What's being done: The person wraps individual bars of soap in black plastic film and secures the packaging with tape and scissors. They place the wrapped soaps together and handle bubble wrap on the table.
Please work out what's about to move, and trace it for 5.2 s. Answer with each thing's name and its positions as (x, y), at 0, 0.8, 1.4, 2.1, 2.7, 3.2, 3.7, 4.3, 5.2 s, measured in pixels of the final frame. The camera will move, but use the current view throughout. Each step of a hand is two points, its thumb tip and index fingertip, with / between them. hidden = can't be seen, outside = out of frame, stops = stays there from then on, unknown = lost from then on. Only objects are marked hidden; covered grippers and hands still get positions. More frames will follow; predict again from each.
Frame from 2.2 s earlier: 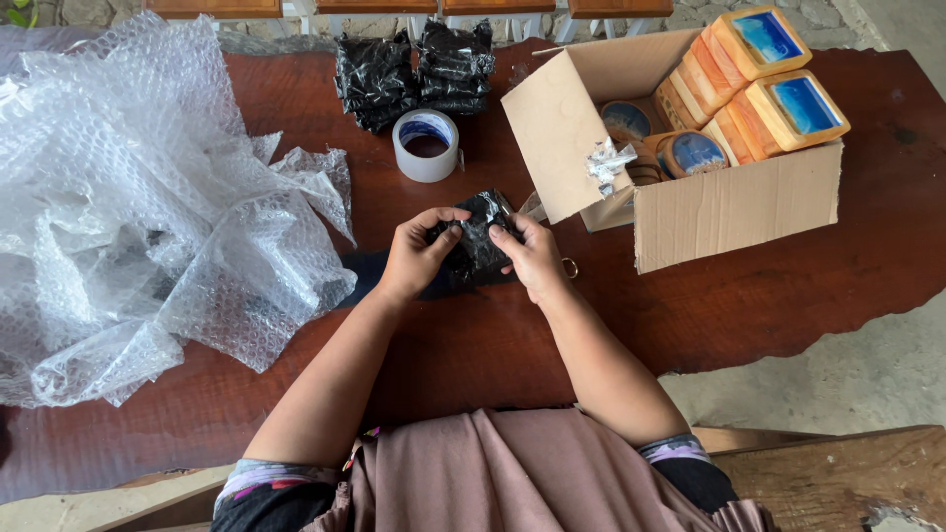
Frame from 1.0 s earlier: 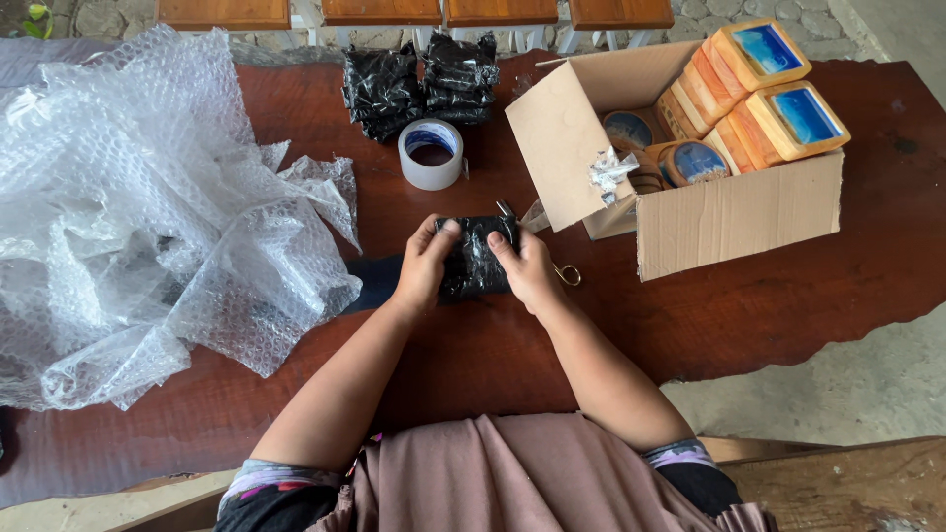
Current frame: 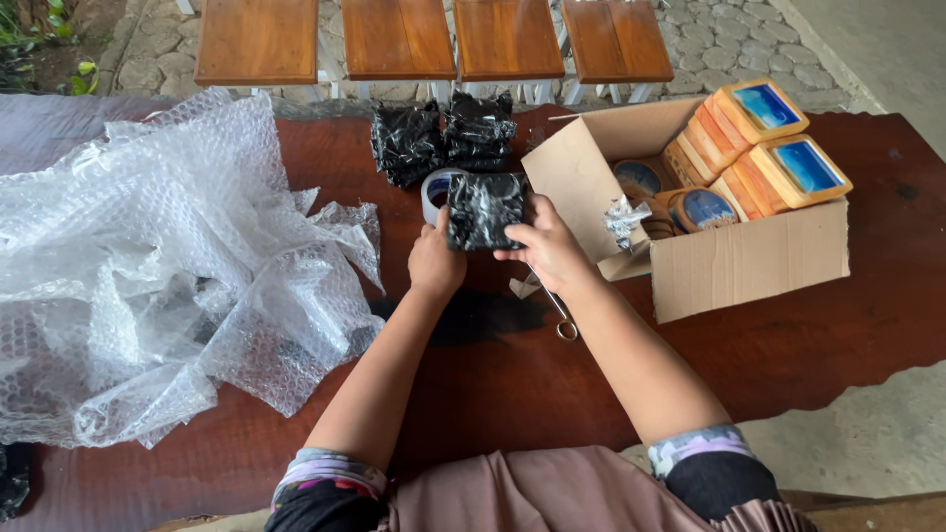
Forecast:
black plastic-wrapped soap bar: (486, 211) (368, 202) (348, 188) stops
roll of clear tape: (440, 194) (469, 286) (474, 274) stops
pile of bubble wrap: (185, 273) (185, 273) (185, 273) (185, 273) (153, 285) (153, 292) (158, 272) (184, 279) (233, 281)
left hand: (456, 244)/(445, 207) (476, 316)/(469, 297) (462, 305)/(460, 279) (265, 342)/(262, 352) (243, 271)/(225, 285) (237, 280)/(178, 267) (241, 283)/(224, 300) (8, 282)/(25, 239) outside
right hand: (504, 231)/(512, 199) (388, 205)/(386, 194) (361, 202)/(384, 172) (198, 287)/(96, 252) (216, 327)/(209, 317) (189, 210)/(187, 209) (212, 119)/(222, 143) (140, 244)/(132, 217) (202, 273)/(163, 244)

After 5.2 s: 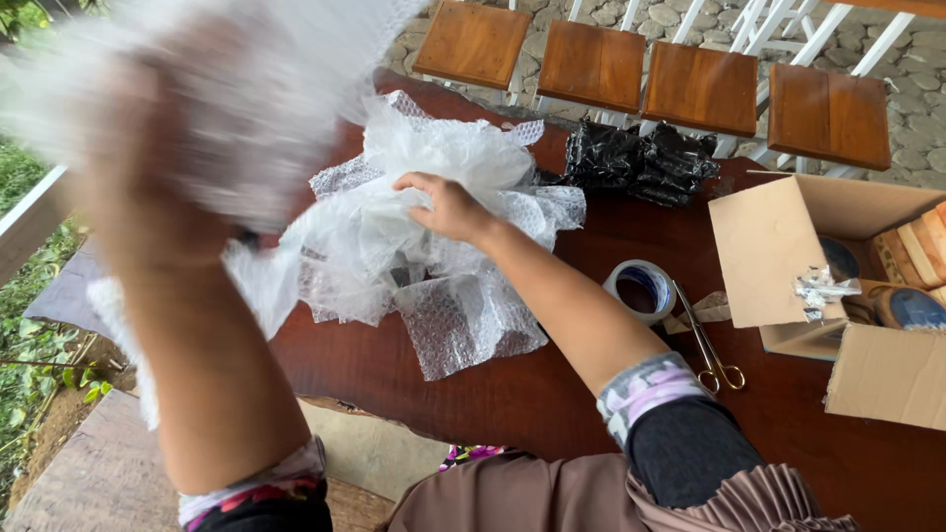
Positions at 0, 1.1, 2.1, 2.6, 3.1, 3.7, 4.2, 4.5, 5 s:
small bubble wrap sheet: (222, 96) (463, 210) (811, 312) (780, 368) (623, 375) (657, 390) (632, 379) (602, 381) (610, 383)
pile of bubble wrap: (421, 229) (432, 253) (400, 219) (397, 207) stops
left hand: (198, 136)/(231, 89) (309, 280)/(311, 231) (494, 298)/(509, 228) (518, 314)/(532, 221) (577, 387)/(580, 361) (606, 372)/(648, 360) (572, 337)/(592, 335) (528, 300)/(527, 298) (600, 373)/(590, 327)
right hand: (414, 213)/(396, 182) (587, 189)/(594, 182) (896, 351)/outside (832, 437)/(894, 393) (685, 433)/(681, 417) (645, 315)/(622, 314) (766, 323)/(754, 336) (721, 335)/(725, 344) (609, 314)/(602, 303)

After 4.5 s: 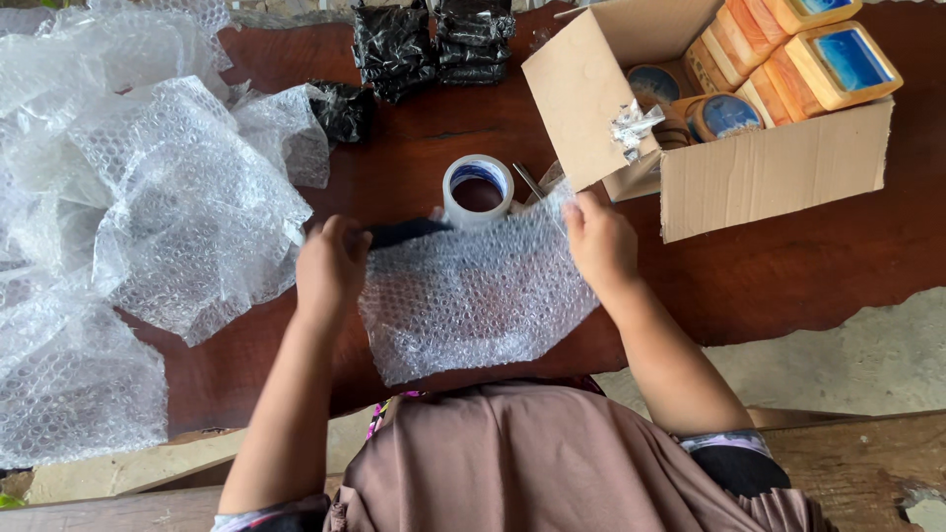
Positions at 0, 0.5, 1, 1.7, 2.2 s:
left hand: (374, 241)/(373, 239) (470, 286)/(447, 243) (475, 286)/(447, 239) (462, 276)/(432, 228) (470, 287)/(464, 243)
right hand: (565, 205)/(572, 212) (455, 226)/(444, 217) (471, 232)/(476, 229) (557, 170)/(551, 159) (626, 129)/(619, 110)

